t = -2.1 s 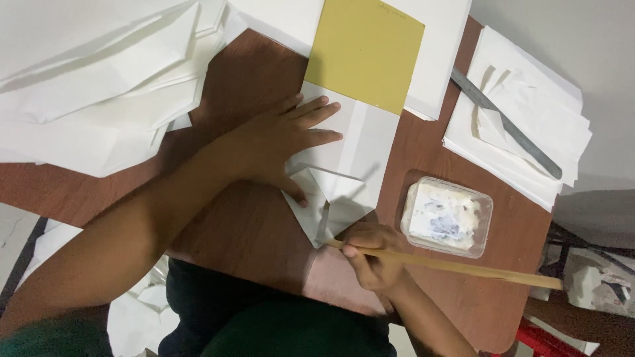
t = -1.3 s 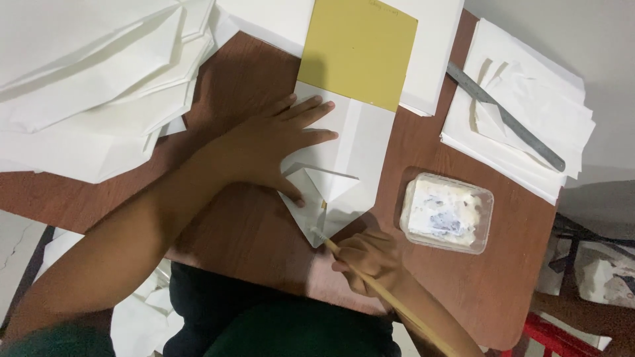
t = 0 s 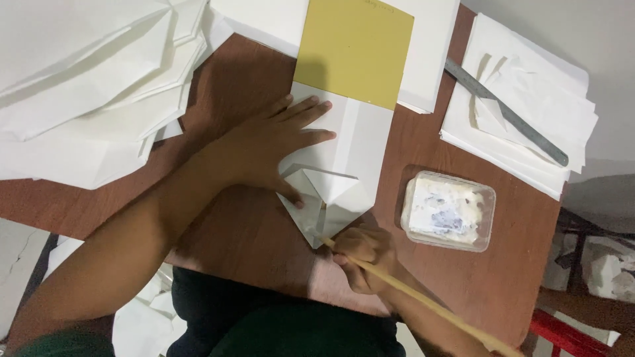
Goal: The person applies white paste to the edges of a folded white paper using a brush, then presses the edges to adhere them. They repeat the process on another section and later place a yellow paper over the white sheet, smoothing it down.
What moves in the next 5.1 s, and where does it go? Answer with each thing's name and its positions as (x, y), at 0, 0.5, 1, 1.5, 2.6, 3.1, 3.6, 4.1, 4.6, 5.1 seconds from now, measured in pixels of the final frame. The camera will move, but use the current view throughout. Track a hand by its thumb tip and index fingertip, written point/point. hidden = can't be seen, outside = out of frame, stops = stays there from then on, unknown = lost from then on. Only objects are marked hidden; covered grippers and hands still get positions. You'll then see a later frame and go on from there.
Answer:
wooden-handled paste brush: (417, 296) (429, 297) (406, 298) (422, 297) (427, 291) (453, 285) (410, 293) (432, 301) (418, 288) (451, 282)
left hand: (304, 211)/(331, 137) (303, 212)/(331, 136) (319, 176)/(332, 132) stops
right hand: (339, 253)/(339, 255) (348, 266)/(349, 262) (371, 281)/(369, 270) (348, 252)/(354, 271) (367, 250)/(365, 257) (367, 253)/(360, 260) (365, 247)/(372, 265) (358, 265)/(355, 272) (364, 246)/(361, 251) (361, 253)/(357, 255)

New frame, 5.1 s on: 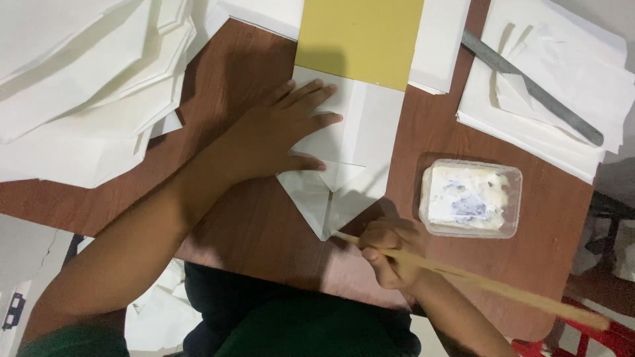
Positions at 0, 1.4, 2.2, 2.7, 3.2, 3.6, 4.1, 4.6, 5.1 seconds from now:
wooden-handled paste brush: (466, 278) (490, 263) (460, 238) (463, 213) (487, 218) (493, 216) stops
folded white paper envelope: (343, 148) (342, 148) (362, 143) (362, 143) (362, 143) (354, 155) (347, 153) (355, 149) (346, 153)
left hand: (322, 169)/(336, 119) (325, 172)/(340, 117) (446, 188)/(448, 200) (474, 179)/(481, 180) (433, 160)/(452, 149) (351, 160)/(350, 155) (346, 154)/(348, 152) (335, 183)/(340, 182) (327, 238)/(329, 191)
right hand: (368, 247)/(365, 249) (384, 243)/(379, 242) (523, 265)/(531, 262) (535, 244)/(541, 250) (576, 263)/(577, 268) (421, 284)/(414, 290) (330, 240)/(339, 243) (349, 219)/(362, 235) (347, 229)/(357, 232)

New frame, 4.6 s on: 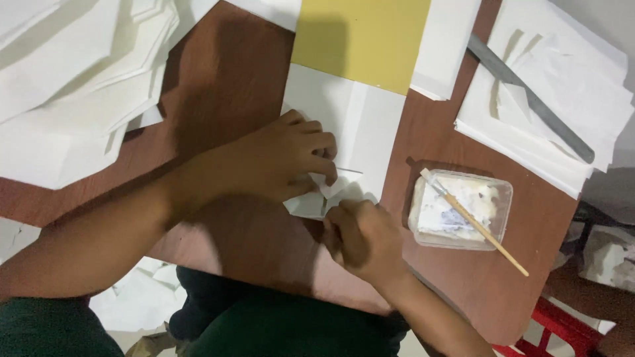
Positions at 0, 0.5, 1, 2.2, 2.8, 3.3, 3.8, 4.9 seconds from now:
folded white paper envelope: (342, 147) (332, 153) (333, 150) (326, 160) (326, 161) (325, 160) (327, 158) (314, 233)
yellow cardboard template: (359, 42) (359, 42) (359, 42) (359, 42) (359, 42) (359, 42) (359, 42) (317, 123)
left hand: (319, 183)/(324, 183) (308, 241)/(312, 191) (306, 218)/(310, 187) (318, 231)/(319, 218) (316, 222)/(313, 217) (318, 227)/(317, 211) (315, 228)/(322, 206) (296, 291)/(313, 294)
right hand: (332, 219)/(344, 236) (329, 233)/(339, 238) (327, 221)/(335, 223) (337, 210)/(342, 204) (340, 214)/(343, 206) (339, 227)/(342, 202) (343, 220)/(344, 188) (332, 325)/(339, 328)

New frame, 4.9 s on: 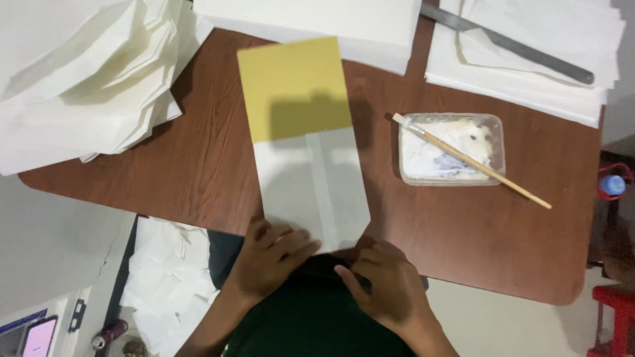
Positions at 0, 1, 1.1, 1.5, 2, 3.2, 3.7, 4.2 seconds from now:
folded white paper envelope: (312, 191) (308, 251) (296, 262) (315, 234) (465, 154) (177, 32) (38, 15) (37, 19)
yellow cardboard template: (296, 94) (121, 169) (102, 180) (117, 185) (263, 131) (318, 161) (307, 145) (294, 125)
left hand: (303, 246)/(316, 243) (138, 249)/(122, 203) (125, 242)/(104, 213) (59, 125)/(164, 141) (227, 135)/(215, 128) (192, 145)/(201, 183) (88, 87)/(125, 134) (225, 127)/(236, 153)
right hand: (336, 270)/(347, 278) (376, 307)/(381, 243) (365, 311)/(361, 248) (400, 274)/(404, 256) (459, 259)/(466, 251) (355, 163)/(331, 167) unknown

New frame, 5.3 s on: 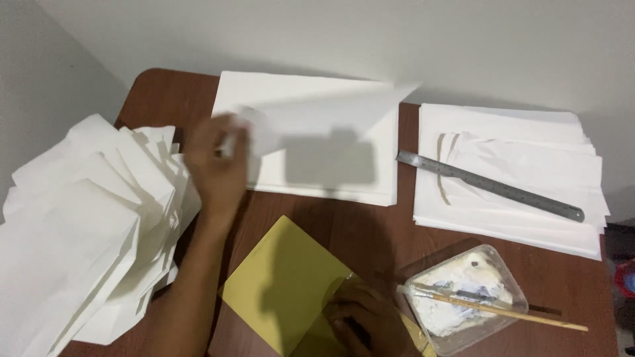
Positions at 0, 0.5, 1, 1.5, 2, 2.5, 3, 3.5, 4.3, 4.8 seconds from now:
yellow cardboard template: (313, 297) (314, 316) outside (346, 313) (357, 277) (369, 266) (364, 276) (421, 354) (311, 318) (344, 318)
clear plastic paste container: (464, 297) (464, 297) (464, 297) (464, 297) (464, 297) (464, 297) (464, 297) (464, 297) (464, 297) (481, 282)
white paper sheet: (313, 119) (196, 144) outside outside (296, 350) (298, 326) (298, 332) (286, 325) (243, 294) (294, 335)
left hand: (242, 125)/(239, 124) (128, 233)/(60, 219) outside (150, 353)/(146, 336) outside outside outside/(299, 335) outside/(294, 331) (247, 354)/(230, 322) (417, 341)/(411, 286)
right hand: (334, 322)/(331, 314) (332, 324)/(328, 323) outside outside/(391, 348) outside/(409, 343) (392, 355)/(433, 317) outside/(393, 335) outside outside/(437, 331) (502, 336)/(495, 348)

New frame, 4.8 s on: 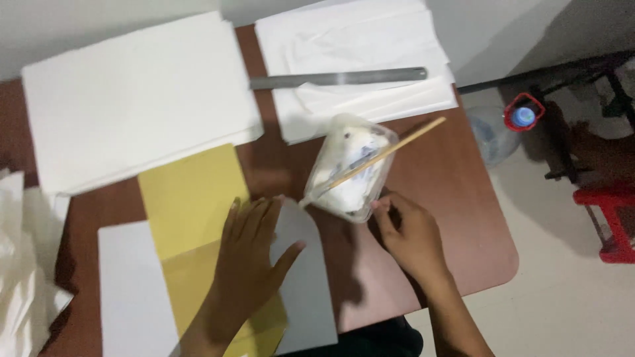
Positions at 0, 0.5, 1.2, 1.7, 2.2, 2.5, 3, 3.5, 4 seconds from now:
yellow cardboard template: (208, 253) (245, 223) (188, 265) (217, 259) (229, 218) (202, 228) (223, 207) (218, 201) (214, 198)
clear plastic paste container: (351, 169) (412, 184) stops
white paper sheet: (134, 288) (191, 236) (97, 277) (99, 287) (129, 312) (116, 313) (131, 287) (118, 268) (118, 269)
left hand: (302, 243)/(280, 199) (377, 228)/(369, 182) (150, 300)/(152, 277) (184, 300)/(173, 274) (174, 303)/(166, 278) (161, 304)/(155, 277) (166, 301)/(166, 271) (192, 308)/(194, 276) (196, 309)/(190, 276)
right hand: (376, 205)/(377, 218) (461, 204)/(457, 215) (253, 334)/(241, 297) (256, 285)/(284, 253) (273, 250)/(288, 239) (232, 302)/(230, 274) (265, 310)/(249, 271) (272, 299)/(254, 270) (270, 295)/(250, 272)

